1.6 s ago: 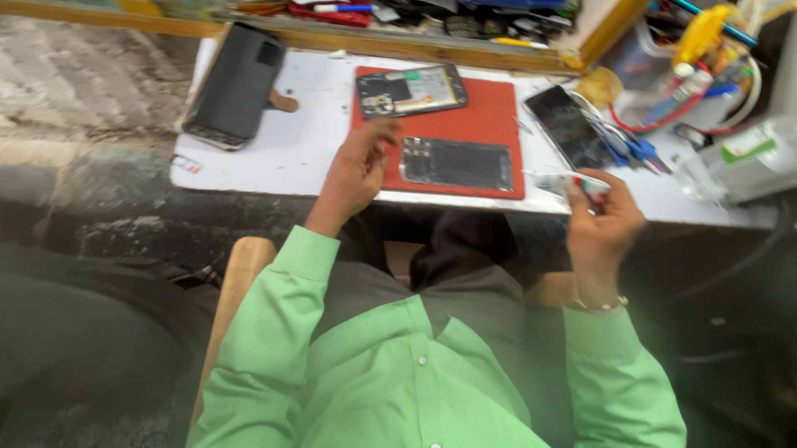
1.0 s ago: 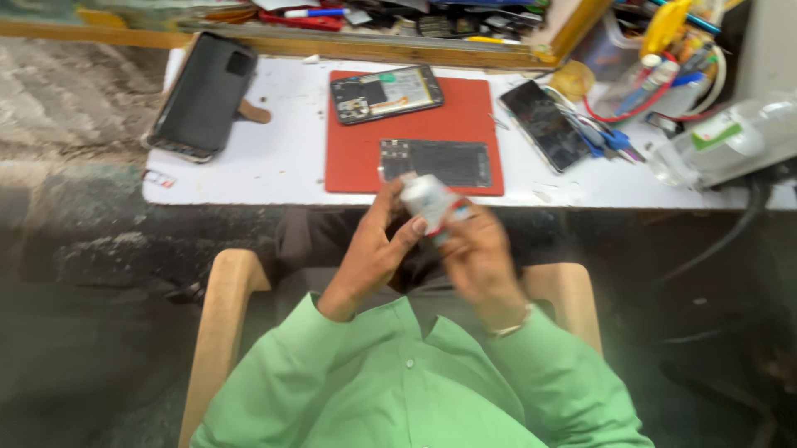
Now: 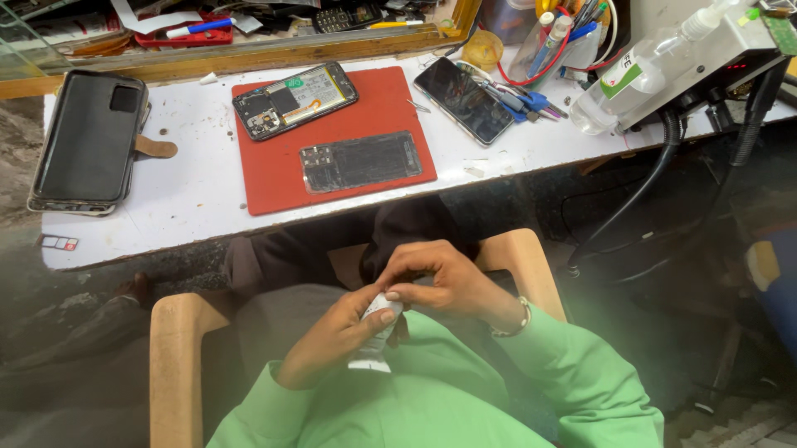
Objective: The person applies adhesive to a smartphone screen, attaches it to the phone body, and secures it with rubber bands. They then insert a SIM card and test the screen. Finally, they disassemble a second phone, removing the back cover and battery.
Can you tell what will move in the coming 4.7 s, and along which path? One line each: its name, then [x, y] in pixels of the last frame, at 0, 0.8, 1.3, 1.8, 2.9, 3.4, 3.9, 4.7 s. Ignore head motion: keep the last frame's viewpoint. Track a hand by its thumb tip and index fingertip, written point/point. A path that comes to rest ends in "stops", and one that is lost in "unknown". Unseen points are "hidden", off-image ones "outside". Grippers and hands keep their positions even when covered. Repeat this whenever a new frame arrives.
white glue tube: [377, 330] [355, 309] [313, 304] [283, 301] [321, 304] [340, 302] stops
small white glue cap: [208, 78] [208, 78] [208, 78] [241, 111] [323, 228] [341, 234] stops
left hand: [392, 311]/[406, 306] [371, 287]/[385, 281] [299, 276]/[320, 263] [250, 278]/[260, 263] [312, 278]/[309, 249] [342, 274]/[341, 249] stops
right hand: [389, 298]/[381, 287] [431, 243]/[429, 255] [373, 238]/[395, 248] [238, 115]/[227, 107] [321, 226]/[312, 213] [348, 231]/[339, 218] [348, 228]/[340, 216] [347, 235]/[336, 226]

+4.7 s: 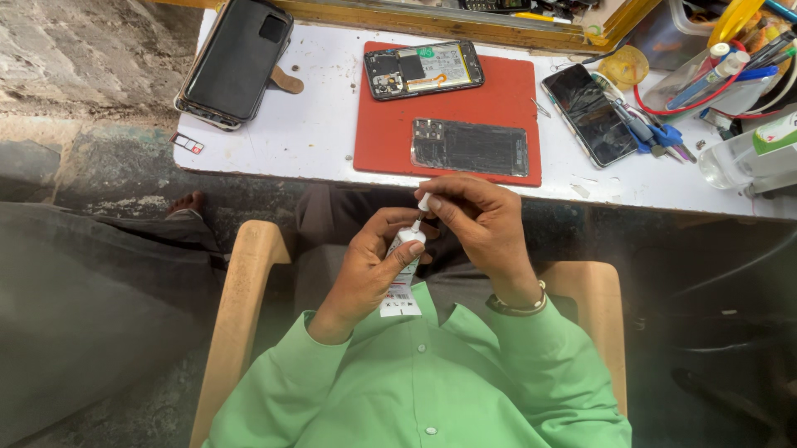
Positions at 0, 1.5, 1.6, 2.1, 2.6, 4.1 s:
white glue tube: [402, 270] [457, 256] [462, 231] [648, 107] [636, 103] [636, 103]
small white glue cap: [425, 202] [475, 200] [462, 167] [654, 69] hidden hidden
blue phone back cover with dark inner side: [470, 147] [470, 147] [470, 147] [470, 147] [471, 150] [468, 102]
left hand: [418, 243]/[423, 218] [480, 231]/[468, 179] [472, 194]/[460, 156] [426, 187]/[410, 115] [424, 186]/[429, 110] [386, 106]/[402, 104]
right hand: [433, 203]/[425, 190] [493, 237]/[493, 227] [496, 253]/[500, 220] [669, 127]/[665, 124] [683, 133]/[713, 116] [525, 149]/[561, 134]

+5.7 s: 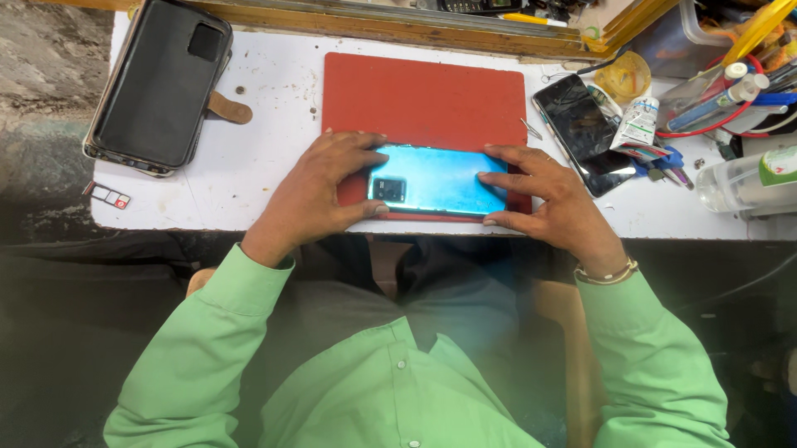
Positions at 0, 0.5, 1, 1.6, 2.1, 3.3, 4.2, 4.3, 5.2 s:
blue phone back cover with dark inner side: [437, 180] [436, 179] [448, 178] [437, 146] [410, 156] [418, 148] [436, 145] [439, 149] [417, 153]
smartphone body: [437, 183] [435, 181] [447, 169] [434, 132] [410, 132] [417, 137] [433, 131] [433, 134] [413, 131]
left hand: [383, 212]/[382, 158] [385, 195]/[376, 161] [394, 178]/[390, 123] [377, 146]/[366, 125] [405, 143]/[398, 123] [387, 95]/[392, 82] [411, 143]/[398, 123] [435, 150]/[433, 130] [399, 112]/[416, 97]
right hand: [490, 224]/[481, 179] [485, 214]/[479, 178] [494, 185]/[500, 156] [500, 134]/[516, 109] [455, 144]/[462, 118] [429, 144]/[426, 125] [479, 148]/[484, 126] [472, 150]/[481, 127] [448, 148]/[460, 119]

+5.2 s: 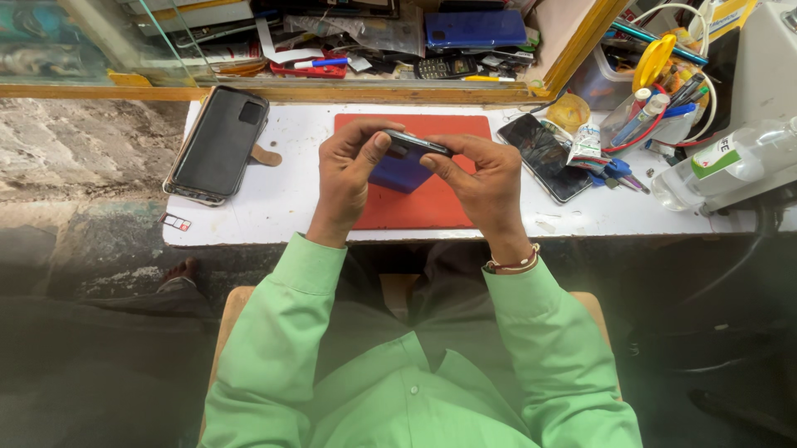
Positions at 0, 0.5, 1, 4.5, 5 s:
smartphone body: [403, 161] [399, 160] [398, 154] [365, 317] [366, 317]
left hand: [386, 137]/[398, 128] [370, 138]/[382, 124] [356, 136]/[362, 107] [361, 292]/[366, 270] [362, 293]/[367, 273]
right hand: [425, 161]/[431, 140] [429, 158]/[425, 135] [414, 168]/[414, 152] unknown

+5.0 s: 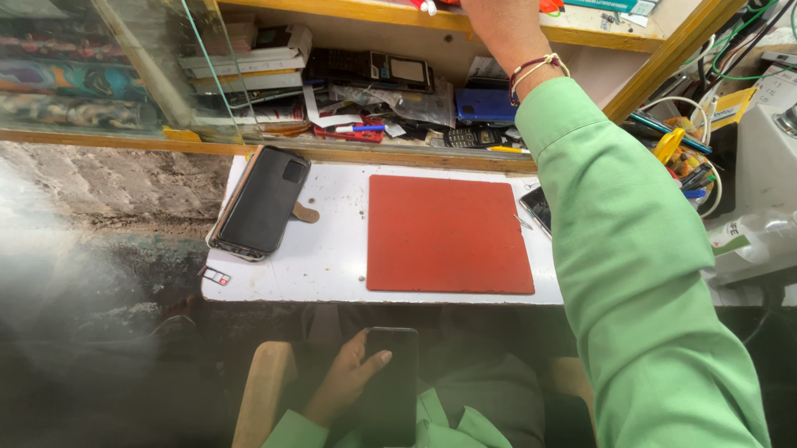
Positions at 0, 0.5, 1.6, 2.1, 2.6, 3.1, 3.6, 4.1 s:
blue phone back cover with dark inner side: hidden hidden hidden [448, 389] [408, 407] [413, 419] [433, 390] [446, 394]
smartphone body: [391, 380] [389, 383] [401, 388] [448, 389] [408, 407] [413, 419] [433, 390] [446, 394]
yellow-green rubber band: hidden [512, 44] [491, 224] [491, 224] [491, 224] [490, 212] [482, 243] [470, 335]
yellow rubber band: hidden [512, 44] [501, 224] stops
yellow rubber band: hidden [512, 44] [489, 219] stops
yellow rubber band: hidden [511, 43] [489, 235] stops
left hand: [389, 355]/[392, 332] [387, 356]/[390, 330] [393, 363]/[394, 341] [431, 356]/[440, 339] [395, 360]/[403, 355] [401, 369]/[410, 369] [437, 350]/[432, 311] [461, 351]/[459, 332]

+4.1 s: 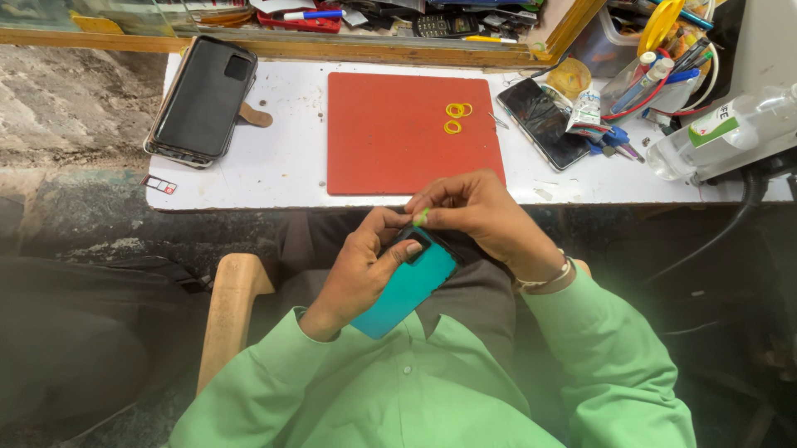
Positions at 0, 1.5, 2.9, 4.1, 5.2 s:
blue phone back cover with dark inner side: [402, 284] [375, 266] [379, 238] [404, 271] [394, 258]
smartphone body: [402, 284] [376, 263] [379, 238] [404, 267] [394, 258]
yellow-green rubber band: [421, 218] [442, 256] [377, 181] hidden [365, 309]
yellow rubber band: [464, 109] [464, 109] [464, 109] [464, 109] [438, 142]
left hand: [417, 241]/[417, 225] [357, 211]/[361, 194] [349, 179]/[357, 161] [399, 246]/[405, 236] [396, 220]/[391, 176]
right hand: [424, 221]/[417, 211] [573, 312]/[568, 324] [433, 286]/[409, 234] [427, 261]/[424, 245] [449, 144]/[453, 131]

